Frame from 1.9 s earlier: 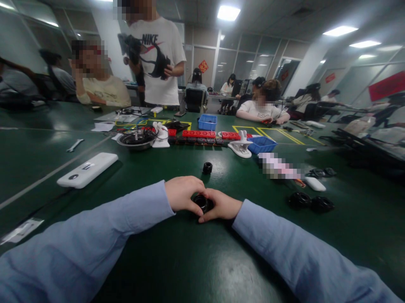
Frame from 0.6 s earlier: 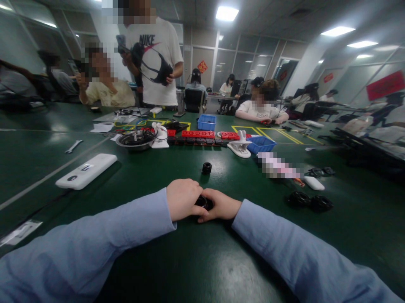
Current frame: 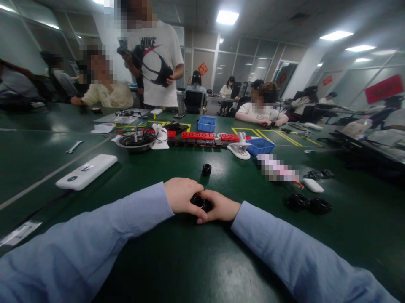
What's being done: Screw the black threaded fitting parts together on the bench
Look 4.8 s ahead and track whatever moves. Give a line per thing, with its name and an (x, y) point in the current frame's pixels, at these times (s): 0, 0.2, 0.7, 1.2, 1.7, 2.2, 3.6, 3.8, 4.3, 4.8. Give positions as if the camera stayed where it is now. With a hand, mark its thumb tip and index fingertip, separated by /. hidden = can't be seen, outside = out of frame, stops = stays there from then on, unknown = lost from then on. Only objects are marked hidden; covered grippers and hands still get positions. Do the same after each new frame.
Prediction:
left hand: (206, 215)/(197, 198) (205, 215)/(198, 198) (190, 213)/(206, 204) (192, 215)/(208, 205) (194, 216)/(205, 200) (202, 216)/(198, 200) (207, 220)/(192, 199) (200, 222)/(202, 193) (193, 221)/(210, 207) (192, 219)/(209, 207)

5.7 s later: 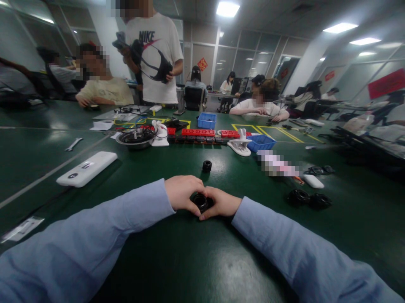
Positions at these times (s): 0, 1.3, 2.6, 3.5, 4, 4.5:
left hand: (197, 214)/(205, 198) (207, 214)/(194, 197) (196, 216)/(211, 202) (199, 214)/(208, 200) (202, 215)/(205, 200) (204, 216)/(203, 199)

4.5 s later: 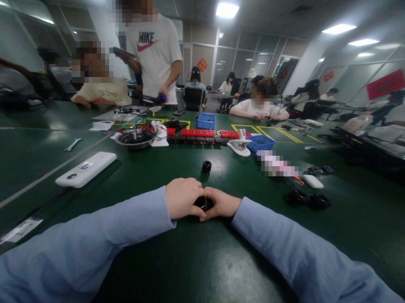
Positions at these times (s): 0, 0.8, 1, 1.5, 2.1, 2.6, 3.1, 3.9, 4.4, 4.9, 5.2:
left hand: (204, 217)/(202, 200) (207, 214)/(197, 199) (208, 211)/(194, 198) (209, 214)/(196, 197) (196, 206)/(209, 198) (195, 212)/(208, 200) (198, 214)/(203, 198) (204, 210)/(193, 198) (208, 207)/(190, 197) (213, 205)/(189, 199) (209, 201)/(185, 195)

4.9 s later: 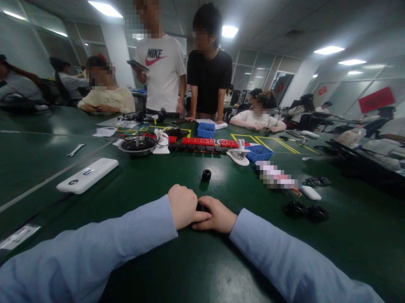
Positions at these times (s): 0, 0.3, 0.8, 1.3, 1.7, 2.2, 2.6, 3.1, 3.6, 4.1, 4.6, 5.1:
black threaded fitting assembly: (201, 209) (199, 207) (199, 208) (193, 209) (193, 210) stops
left hand: (212, 215)/(188, 207) (208, 210)/(185, 203) (193, 213)/(208, 180) (194, 230)/(200, 204) (194, 229)/(200, 207) (191, 231)/(198, 210) (194, 230)/(199, 209) (193, 229)/(201, 207) (194, 228)/(199, 208) (194, 229)/(197, 209) stops
right hand: (193, 229)/(196, 213) (192, 228)/(194, 210) (195, 228)/(190, 199) (194, 218)/(192, 198) (193, 219)/(187, 204) (200, 219)/(187, 215) (189, 223)/(190, 206) (198, 211)/(191, 200) (190, 218)/(192, 206) (198, 220)/(187, 215) (200, 222)/(191, 230) (199, 232)/(200, 237)

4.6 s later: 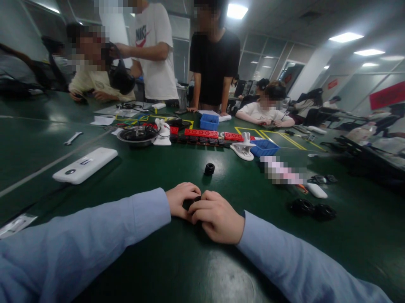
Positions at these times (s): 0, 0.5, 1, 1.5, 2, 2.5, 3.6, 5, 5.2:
right hand: (204, 218)/(194, 226) (203, 228)/(204, 234) (192, 209)/(202, 198) (194, 212)/(196, 201) (201, 219)/(190, 211) (201, 218)/(192, 215) (192, 211)/(199, 200) (203, 206)/(194, 194) (193, 210)/(194, 193)

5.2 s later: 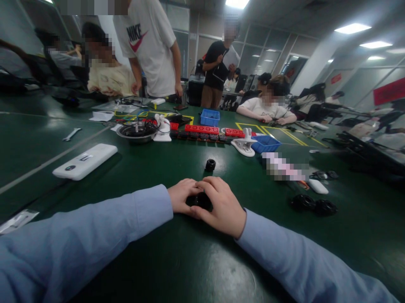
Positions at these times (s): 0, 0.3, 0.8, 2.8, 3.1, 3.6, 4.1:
right hand: (194, 206)/(195, 189) (194, 207)/(198, 198) (194, 206)/(197, 198) (202, 212)/(199, 221) (203, 217)/(195, 226) (193, 209)/(200, 191) (197, 207)/(195, 195)

